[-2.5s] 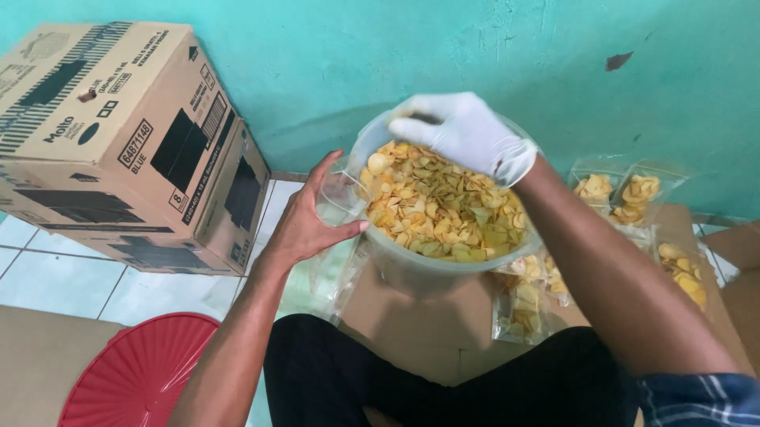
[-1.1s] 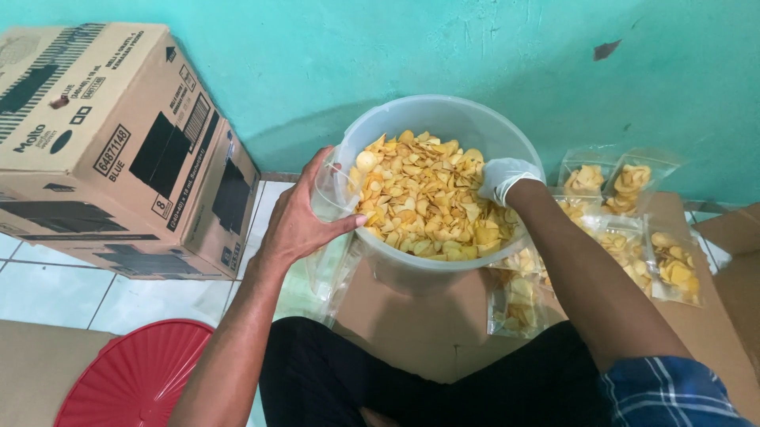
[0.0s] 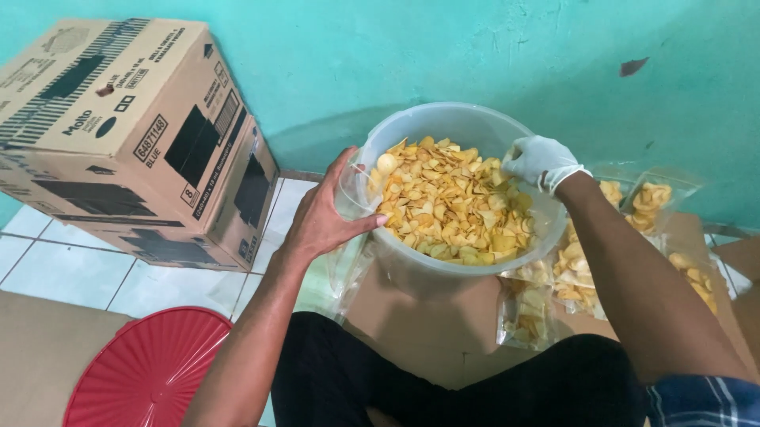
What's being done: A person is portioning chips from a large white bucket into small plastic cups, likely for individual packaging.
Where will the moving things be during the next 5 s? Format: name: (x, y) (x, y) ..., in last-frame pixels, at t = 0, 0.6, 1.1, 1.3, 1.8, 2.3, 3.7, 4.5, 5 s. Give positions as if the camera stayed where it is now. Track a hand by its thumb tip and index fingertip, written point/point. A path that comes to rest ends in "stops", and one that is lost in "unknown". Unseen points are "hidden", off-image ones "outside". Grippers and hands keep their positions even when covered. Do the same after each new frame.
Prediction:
yellow chip: hidden (459, 137) (396, 134) (380, 149) (364, 180) hidden hidden hidden hidden
right hand: (503, 165)/(513, 166) (464, 141)/(471, 142) (403, 136)/(410, 132) (388, 144)/(392, 140) (370, 178)/(379, 171) (367, 186)/(375, 180) (494, 198)/(506, 194) (461, 148)/(470, 150) (382, 149)/(389, 142)

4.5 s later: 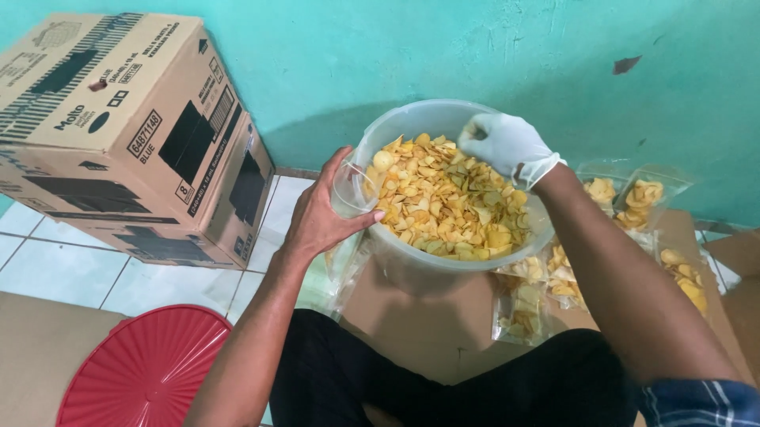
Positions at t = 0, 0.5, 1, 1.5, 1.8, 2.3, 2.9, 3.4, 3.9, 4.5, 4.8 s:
yellow chip: hidden hidden hidden hidden hidden hidden hidden (448, 149) (368, 160) (358, 182) hidden
right hand: (457, 146)/(465, 148) (380, 146)/(386, 140) (358, 174)/(365, 162) (389, 137)/(393, 137) (434, 149)/(441, 147) (454, 197)/(466, 194) (459, 195)/(466, 194) (448, 152)/(454, 144) (378, 159)/(385, 152) (365, 176)/(374, 170) (358, 175)/(374, 166)

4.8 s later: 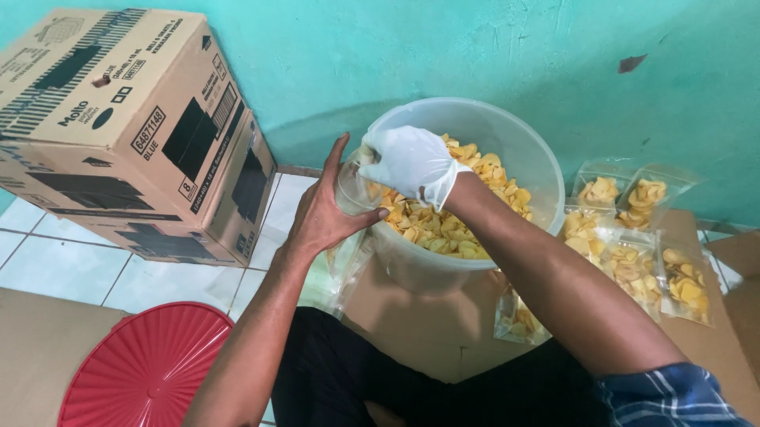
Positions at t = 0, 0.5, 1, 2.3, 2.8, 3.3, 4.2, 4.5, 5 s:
yellow chip: hidden hidden hidden (394, 143) (355, 170) (349, 187) hidden hidden hidden
right hand: (362, 172)/(378, 164) (440, 140)/(450, 141) (487, 225)/(502, 215) (401, 137)/(417, 134) (363, 162)/(376, 155) (354, 180)/(365, 169) (398, 198)/(399, 184) (390, 215)/(392, 199) (428, 178)/(434, 174)

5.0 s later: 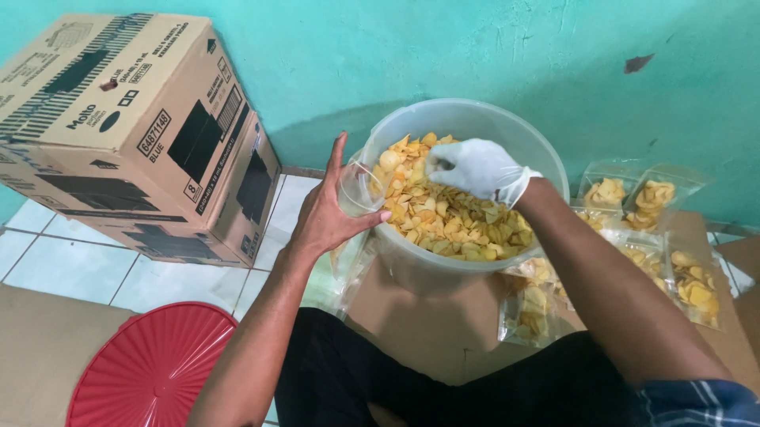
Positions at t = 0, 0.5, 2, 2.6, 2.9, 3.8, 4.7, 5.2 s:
right hand: (431, 178)/(437, 174) (407, 153)/(412, 153) (450, 180)/(456, 176) (445, 213)/(448, 200) (453, 209)/(457, 203) (398, 139)/(406, 140) (405, 155)/(416, 150) (455, 217)/(461, 207)

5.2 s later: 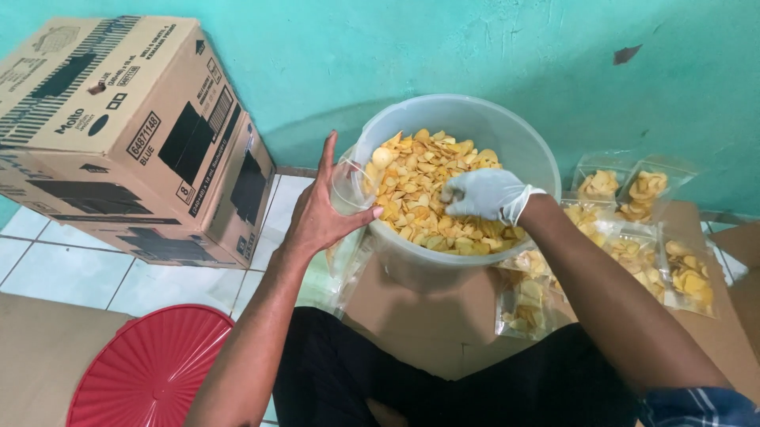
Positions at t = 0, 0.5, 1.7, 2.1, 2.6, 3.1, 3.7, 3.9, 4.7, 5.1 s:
yellow chip: hidden hidden hidden (441, 141) (448, 159) (377, 145) (353, 186) (351, 191) hidden hidden
right hand: (447, 213)/(453, 203) (448, 225)/(450, 214) (460, 138)/(469, 132) (450, 141)/(462, 137) (450, 152)/(463, 148) (381, 127)/(394, 128) (349, 177)/(364, 169) (348, 179)/(362, 171) (483, 229)/(494, 207) (481, 225)/(484, 212)

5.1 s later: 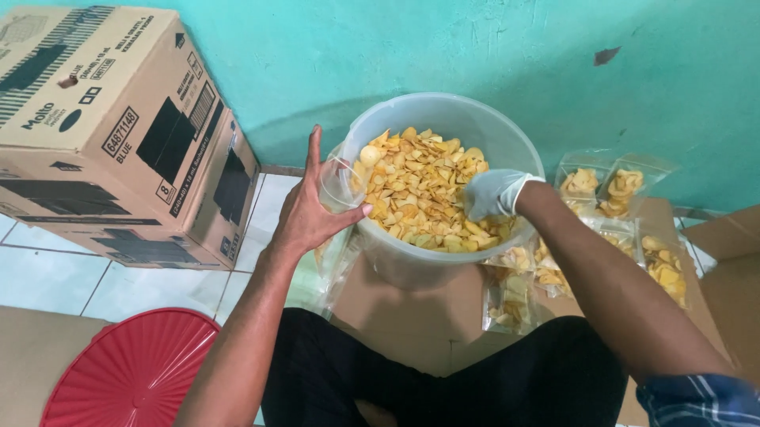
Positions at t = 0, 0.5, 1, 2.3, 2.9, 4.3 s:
right hand: (468, 222)/(470, 208) (456, 176)/(460, 168) (402, 140)/(401, 130) (359, 157)/(360, 149) (418, 140)/(424, 136) (439, 155)/(447, 154)

